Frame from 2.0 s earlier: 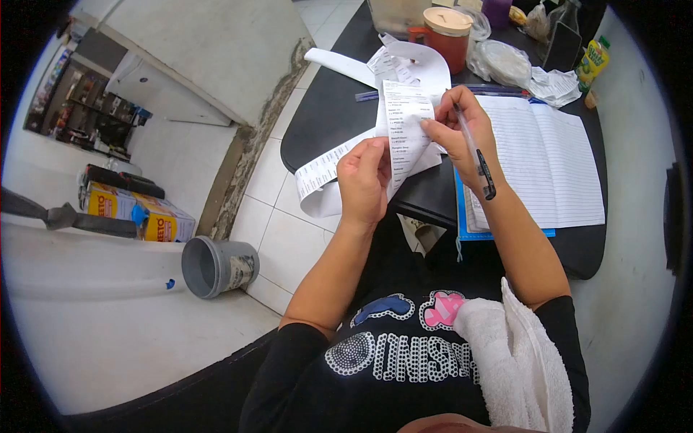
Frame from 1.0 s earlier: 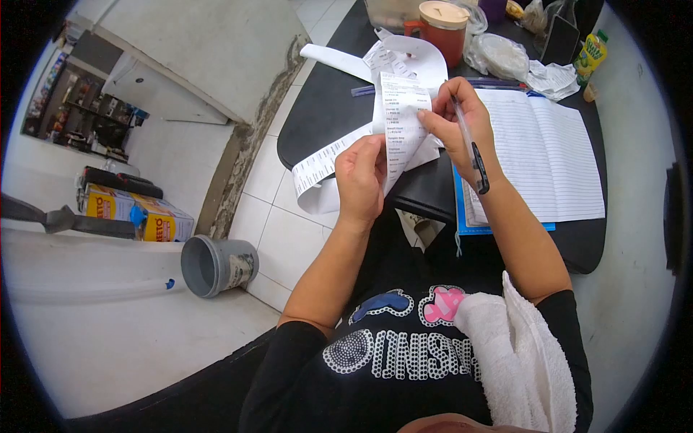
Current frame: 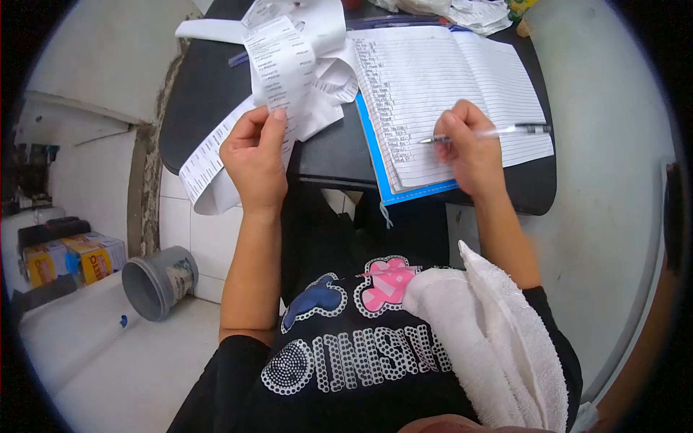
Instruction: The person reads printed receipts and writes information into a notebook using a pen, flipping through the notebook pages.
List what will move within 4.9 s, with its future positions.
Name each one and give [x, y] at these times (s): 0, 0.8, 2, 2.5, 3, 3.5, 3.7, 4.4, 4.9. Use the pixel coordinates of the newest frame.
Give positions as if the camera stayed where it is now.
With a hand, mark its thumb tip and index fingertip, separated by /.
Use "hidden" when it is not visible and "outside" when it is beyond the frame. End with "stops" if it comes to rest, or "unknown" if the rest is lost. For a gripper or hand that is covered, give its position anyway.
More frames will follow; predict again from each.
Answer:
long white printed receipt strip: [284, 81] [310, 86] [327, 78] [314, 65] [314, 60] [320, 66] [319, 67] [320, 69] [314, 64]
clear pen with black cap: [489, 133] [468, 160] [468, 152] [470, 159] [471, 157] [476, 155] [476, 157] [480, 159] [483, 161]
left hand: [279, 113]/[281, 107] [370, 112]/[368, 109] [347, 104]/[348, 99] [340, 99]/[341, 95] [330, 96]/[334, 90] [330, 96]/[331, 91] [327, 96]/[329, 89] [328, 94]/[330, 88] [326, 102]/[325, 106]
right hand: [442, 115]/[444, 128] [411, 159]/[426, 163] [409, 147]/[426, 161] [411, 148]/[428, 162] [416, 146]/[434, 161] stops

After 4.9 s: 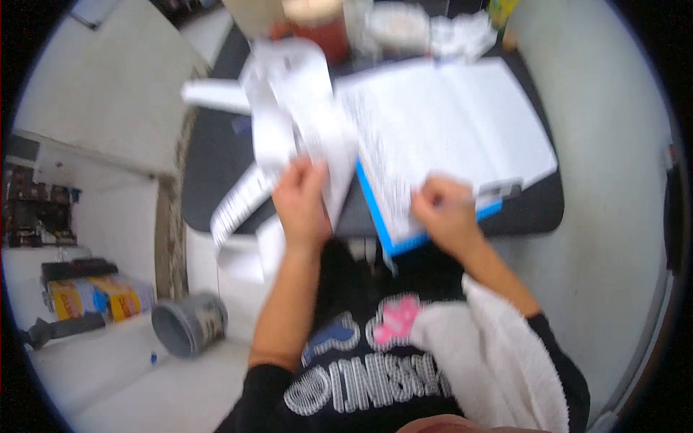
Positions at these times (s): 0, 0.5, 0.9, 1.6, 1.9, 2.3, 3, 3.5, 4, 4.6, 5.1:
long white printed receipt strip: [303, 130] [296, 124] [303, 130] [310, 133] [311, 133] [309, 133] [310, 133] [296, 132] [272, 162] [283, 159] [274, 158]
clear pen with black cap: [474, 197] [469, 197] [480, 193] [474, 195] [475, 196] [483, 190] [478, 194] [456, 194] [402, 174] [409, 157] [383, 150]
left hand: [319, 164]/[319, 168] [319, 164]/[322, 161] [319, 163]/[319, 163] [315, 163]/[319, 153] [313, 163]/[318, 154] [313, 163]/[317, 154] [317, 161]/[319, 155] [309, 164]/[314, 156] [239, 188]/[275, 176] [304, 216]/[305, 199] [290, 205]/[296, 190]
right hand: [416, 194]/[431, 206] [416, 201]/[435, 209] [422, 196]/[439, 206] [420, 195]/[438, 206] [421, 194]/[438, 205] [427, 189]/[442, 203] [426, 191]/[444, 204] [399, 159]/[404, 153] [309, 167]/[328, 142] [309, 142]/[333, 119] [291, 145]/[311, 119]

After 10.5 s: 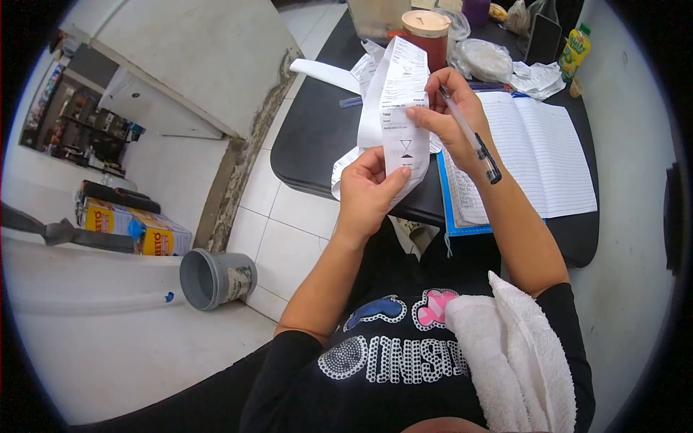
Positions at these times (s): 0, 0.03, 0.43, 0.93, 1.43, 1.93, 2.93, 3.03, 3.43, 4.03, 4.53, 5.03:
long white printed receipt strip: [395, 117] [395, 117] [394, 110] [390, 108] [390, 110] [391, 111] [391, 117] [392, 119] [388, 109] [367, 114] [368, 104] [366, 103]
clear pen with black cap: [469, 133] [469, 133] [472, 147] [471, 142] [470, 135] [467, 139] [527, 180] [525, 180] [468, 107] [515, 101] [503, 112] [495, 124]
left hand: [408, 170]/[404, 151] [407, 170]/[404, 151] [403, 167]/[395, 145] [398, 161]/[397, 143] [396, 159]/[397, 145] [386, 152]/[391, 149] [366, 117]/[369, 117] [364, 118]/[366, 117] [355, 117]/[358, 115] [341, 123]/[345, 120] stops
right hand: [410, 112]/[428, 93] [411, 112]/[428, 92] [410, 124]/[427, 107] [406, 120]/[423, 103] [405, 112]/[424, 96] [405, 114]/[424, 99] [494, 160]/[488, 167] [492, 159]/[487, 164] [431, 99]/[435, 104] [488, 83]/[486, 103] [468, 106]/[478, 114] [460, 137]/[473, 134]

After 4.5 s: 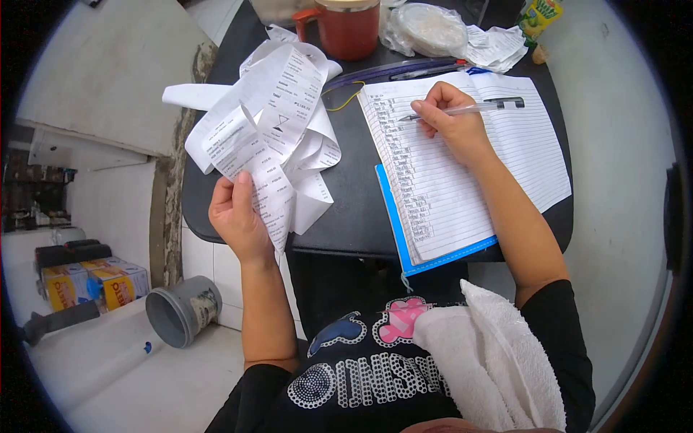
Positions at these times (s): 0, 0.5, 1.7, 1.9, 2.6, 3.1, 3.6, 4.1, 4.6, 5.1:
long white printed receipt strip: [271, 132] [268, 132] [267, 143] [267, 143] [270, 144] [268, 143] [269, 143] [270, 142] [270, 142] [250, 153]
clear pen with black cap: [465, 109] [456, 132] [489, 127] [495, 135] [477, 123] [472, 126] [470, 126] [470, 125] [471, 122] [405, 193]
left hand: [241, 175]/[247, 166] [239, 177]/[244, 168] [238, 177]/[243, 169] [239, 177]/[244, 168] [237, 175]/[244, 173] [235, 176]/[243, 174] [235, 177]/[243, 174] [236, 176]/[243, 174] [241, 173]/[249, 176] [258, 193]/[267, 185]
right hand: [414, 104]/[429, 113] [406, 155]/[425, 148] [437, 133]/[455, 134] [444, 129]/[465, 141] [431, 121]/[447, 138] [426, 128]/[444, 141] [425, 129]/[440, 143] [425, 129]/[441, 142] [428, 127]/[444, 140] [329, 176]/[347, 158]

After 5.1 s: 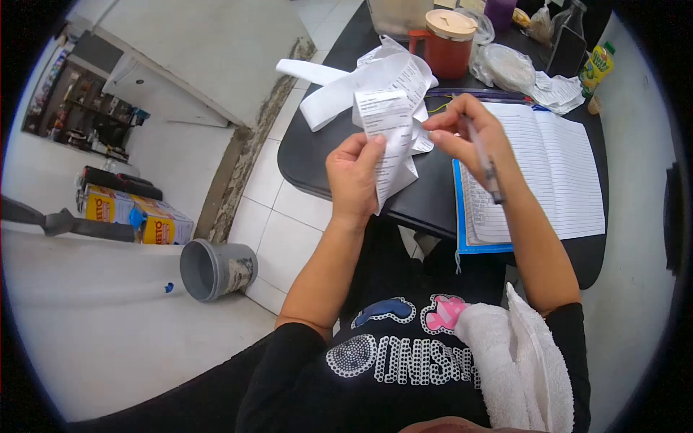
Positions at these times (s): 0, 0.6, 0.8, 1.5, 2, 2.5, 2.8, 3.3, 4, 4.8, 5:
long white printed receipt strip: [381, 108] [378, 125] [379, 123] [381, 122] [385, 116] [380, 127] [379, 129] stops
clear pen with black cap: [482, 157] [445, 169] [443, 169] [443, 166] [497, 161] [535, 200] [528, 234] stops
left hand: [379, 137]/[385, 135] [356, 148]/[376, 144] [364, 153]/[375, 146] [377, 158]/[380, 150] [375, 153]/[377, 151] [354, 147]/[357, 141] stops
right hand: [436, 133]/[448, 127] [402, 149]/[422, 134] [403, 148]/[422, 136] [404, 143]/[424, 134] [455, 114]/[437, 115] [508, 189]/[516, 194] [494, 230]/[505, 228] [497, 213]/[508, 227] stops

